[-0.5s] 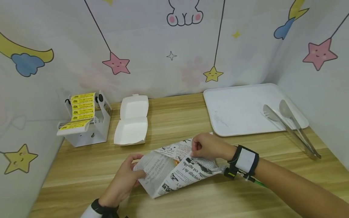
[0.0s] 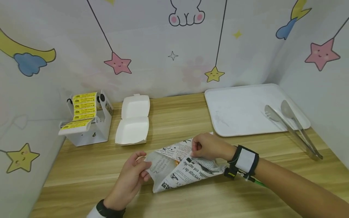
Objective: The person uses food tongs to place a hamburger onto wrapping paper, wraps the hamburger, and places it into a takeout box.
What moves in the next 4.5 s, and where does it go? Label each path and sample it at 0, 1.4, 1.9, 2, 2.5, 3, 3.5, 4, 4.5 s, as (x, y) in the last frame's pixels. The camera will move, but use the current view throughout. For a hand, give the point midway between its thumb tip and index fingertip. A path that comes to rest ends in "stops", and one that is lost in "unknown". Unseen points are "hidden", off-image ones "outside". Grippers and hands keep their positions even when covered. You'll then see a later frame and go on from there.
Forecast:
hamburger wrapped in newsprint-pattern paper: (184, 165) (192, 164) (192, 164) (192, 165) (192, 165) (192, 165) (191, 165) (192, 165) (188, 165)
left hand: (147, 157) (179, 148) (185, 151) (186, 152) (183, 155) (184, 160) (183, 160) (183, 164) (171, 161)

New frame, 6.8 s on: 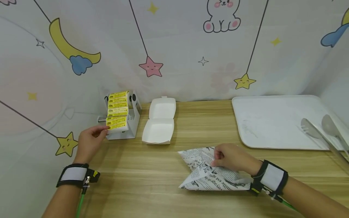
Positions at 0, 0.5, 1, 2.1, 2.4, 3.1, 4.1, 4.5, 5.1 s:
yellow label sticker: (117, 126) (119, 125) (119, 121) (194, 163) (207, 163) (215, 166) stops
left hand: (107, 128) (113, 128) (114, 123) (185, 147) (198, 149) (211, 162) (212, 162) (211, 168) (211, 164)

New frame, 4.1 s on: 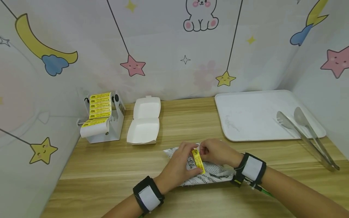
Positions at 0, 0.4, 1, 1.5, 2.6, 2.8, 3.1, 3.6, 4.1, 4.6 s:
left hand: (197, 158) (196, 164) (196, 160) (193, 164) (196, 163) (196, 165) (195, 165) (196, 164) (196, 164) (198, 162)

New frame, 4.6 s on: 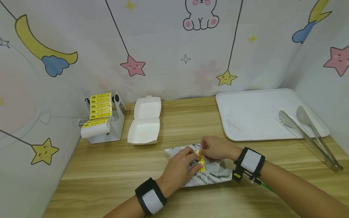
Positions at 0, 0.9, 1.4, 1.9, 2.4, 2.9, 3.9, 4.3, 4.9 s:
left hand: (198, 162) (199, 162) (199, 162) (199, 162) (200, 163) (199, 164) (197, 164) (197, 164) (186, 153)
right hand: (198, 151) (200, 149) (205, 143) (208, 143) (213, 130) (199, 126) (199, 155) stops

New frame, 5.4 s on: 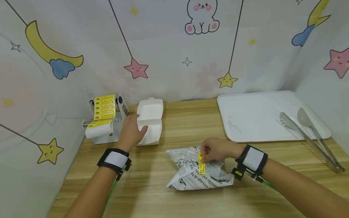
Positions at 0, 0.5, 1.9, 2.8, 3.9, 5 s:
white clamshell takeout box: (149, 121) (149, 122) (143, 158) (152, 172) (153, 173) (148, 167)
left hand: (140, 121) (134, 131) (124, 170) (133, 182) (134, 182) (167, 162)

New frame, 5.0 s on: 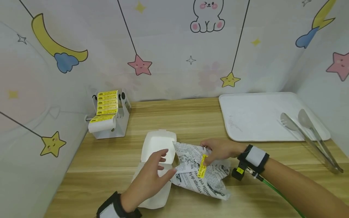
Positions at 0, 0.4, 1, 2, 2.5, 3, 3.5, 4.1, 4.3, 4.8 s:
hamburger wrapped in newsprint-pattern paper: (200, 170) (201, 170) (203, 169) (160, 168) (156, 178) (165, 176) (171, 170) (175, 167) stops
yellow label sticker: (203, 167) (203, 166) (206, 165) (162, 163) (157, 173) (167, 170) (173, 164) (177, 161) stops
left hand: (169, 158) (184, 155) (185, 154) (141, 155) (139, 166) (149, 164) (155, 160) (156, 156) (155, 155) (161, 156)
right hand: (198, 159) (197, 157) (198, 156) (156, 154) (153, 163) (160, 161) (167, 155) (174, 151) (177, 151) (179, 153)

